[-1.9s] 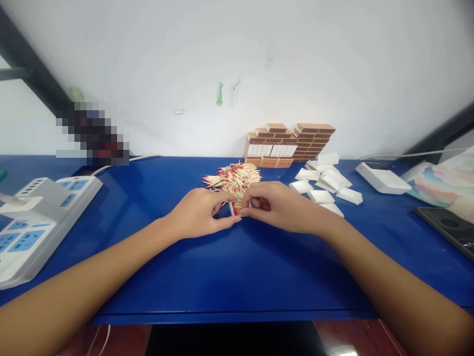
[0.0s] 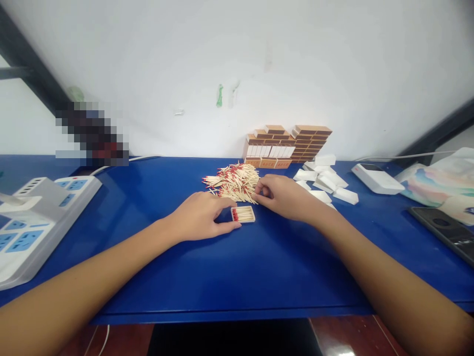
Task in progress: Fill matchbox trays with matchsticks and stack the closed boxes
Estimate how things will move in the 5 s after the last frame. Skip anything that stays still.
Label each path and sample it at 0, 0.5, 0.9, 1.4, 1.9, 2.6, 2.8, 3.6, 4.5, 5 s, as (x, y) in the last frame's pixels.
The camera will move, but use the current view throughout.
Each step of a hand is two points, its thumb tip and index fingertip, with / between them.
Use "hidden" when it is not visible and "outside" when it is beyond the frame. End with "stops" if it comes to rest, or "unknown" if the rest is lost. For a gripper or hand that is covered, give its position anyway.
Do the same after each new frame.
white matchbox tray: (243, 214) (240, 207) (241, 209) (240, 210) (238, 210) (241, 205) stops
right hand: (256, 195)/(260, 198) (260, 189)/(263, 193) (244, 203)/(246, 208) (246, 203)/(249, 207) (246, 211)/(247, 214) (259, 186)/(262, 190) (252, 191)/(260, 196) (252, 188)/(262, 193) (248, 200)/(250, 203) (246, 202)/(248, 206)

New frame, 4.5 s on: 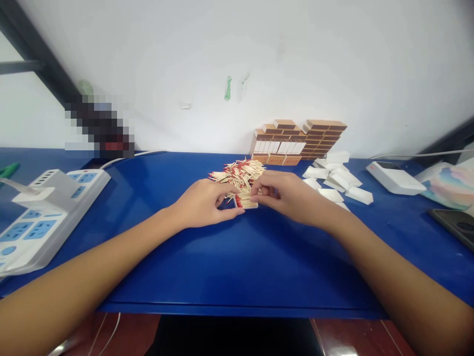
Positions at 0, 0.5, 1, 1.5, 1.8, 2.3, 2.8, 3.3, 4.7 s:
white matchbox tray: (246, 201) (246, 204) (245, 201) (253, 214) (252, 212) (248, 202) (251, 213) (248, 207) (244, 203)
left hand: (242, 212)/(238, 201) (242, 214)/(239, 203) (243, 211)/(239, 200) (248, 222)/(246, 208) (248, 223)/(247, 209) (246, 216)/(243, 201) (245, 223)/(243, 209) (242, 219)/(241, 205) (241, 213)/(240, 200)
right hand: (254, 197)/(256, 200) (252, 199)/(254, 204) (257, 188)/(263, 193) (265, 179)/(269, 184) (265, 178)/(270, 184) (269, 175)/(273, 180) (258, 196)/(268, 198) (266, 195)/(271, 198) (254, 205)/(257, 209)

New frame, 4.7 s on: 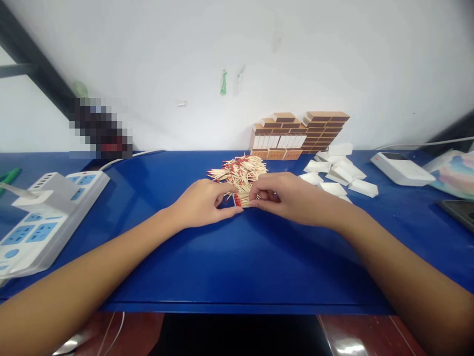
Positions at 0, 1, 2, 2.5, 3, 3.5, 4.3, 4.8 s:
white matchbox tray: (244, 200) (243, 198) (244, 199) (245, 200) (246, 197) (243, 191) (249, 208) (246, 198)
left hand: (241, 210)/(239, 197) (241, 208)/(236, 197) (243, 211)/(238, 199) (242, 212)/(240, 199) (240, 203)/(237, 191) (238, 201)/(235, 187) (244, 219)/(241, 206) (240, 209)/(238, 196)
right hand: (254, 202)/(257, 206) (257, 201)/(258, 205) (258, 202)/(255, 205) (256, 200)/(259, 204) (264, 184)/(271, 190) (258, 198)/(270, 202) (317, 140)/(320, 146) (331, 111)/(338, 119)

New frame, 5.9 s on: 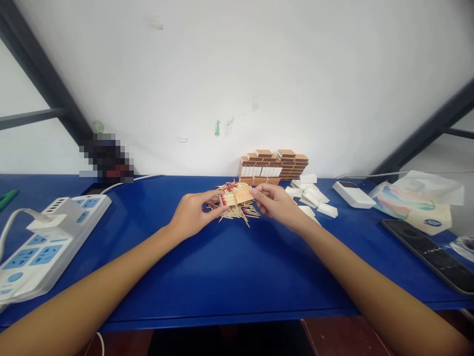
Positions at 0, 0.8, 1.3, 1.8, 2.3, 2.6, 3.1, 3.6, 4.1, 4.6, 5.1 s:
white matchbox tray: (230, 199) (229, 203) (221, 193) (224, 173) (232, 174) hidden hidden hidden hidden hidden hidden
brown matchbox sleeve: (244, 195) (232, 202) (223, 192) (226, 173) (234, 173) stops
white matchbox tray: (308, 179) (308, 179) (308, 179) (308, 179) (308, 179) (304, 181) (298, 183) (289, 196) (241, 234) (247, 232) (247, 232)
left hand: (227, 209)/(227, 194) (234, 220)/(226, 194) (221, 200)/(217, 188) (224, 177)/(220, 173) (230, 178)/(229, 175) (214, 174)/(213, 171) (216, 198)/(219, 193) (220, 202)/(222, 198) (241, 250)/(235, 227) (250, 254)/(239, 229) (249, 248)/(239, 227)
right hand: (249, 189)/(256, 199) (242, 199)/(233, 192) (242, 200)/(234, 192) (259, 188)/(258, 193) (261, 187)/(258, 193) (287, 176)/(285, 181) (295, 183)/(301, 187) (286, 201)/(287, 201) (246, 224)/(248, 227) (245, 219)/(259, 227) (256, 216)/(261, 215)

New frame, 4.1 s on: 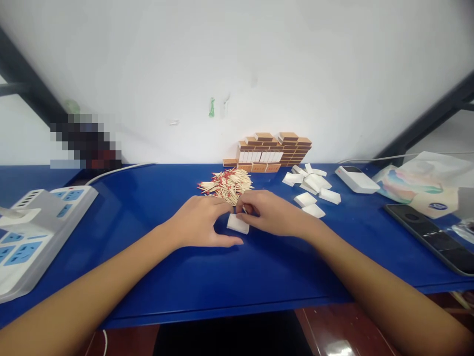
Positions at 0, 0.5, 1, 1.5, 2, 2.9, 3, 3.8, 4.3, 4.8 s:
white matchbox tray: (238, 223) (245, 222) (245, 222) (243, 218) (241, 217) (239, 215) (238, 214) (238, 218) stops
small bunch of red-tipped matchsticks: hidden hidden hidden (252, 202) (252, 202) (237, 223) (237, 223) (237, 224) (234, 218) (236, 219)
left hand: (239, 240)/(232, 217) (248, 244)/(237, 218) (248, 237)/(237, 216) (237, 227)/(234, 218) (235, 225)/(232, 216) stops
right hand: (244, 213)/(246, 216) (243, 208)/(258, 215) (255, 204)/(260, 203) (254, 202)/(262, 205) (255, 202)/(263, 206) (244, 213)/(246, 213) (241, 216)/(244, 219) (241, 226)/(245, 226) (241, 221)/(243, 221) (238, 216)/(239, 217)

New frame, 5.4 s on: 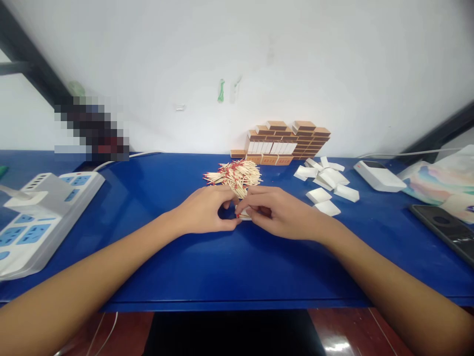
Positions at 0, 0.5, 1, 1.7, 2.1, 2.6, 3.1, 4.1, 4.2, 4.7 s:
white matchbox tray: (244, 214) (243, 212) (249, 208) (243, 200) (244, 207) (249, 213) (251, 217) (242, 207) stops
left hand: (238, 221)/(232, 214) (238, 220)/(234, 213) (240, 217)/(240, 207) (235, 211)/(234, 202) (236, 215)/(235, 206) (240, 225)/(239, 215) (242, 227)/(239, 217) (236, 216)/(233, 209) stops
right hand: (250, 213)/(239, 219) (255, 215)/(244, 219) (276, 189)/(274, 190) (265, 190)/(269, 193) (249, 207)/(254, 209) (250, 190)/(260, 195) (246, 194)/(256, 201) (248, 207)/(253, 210) stops

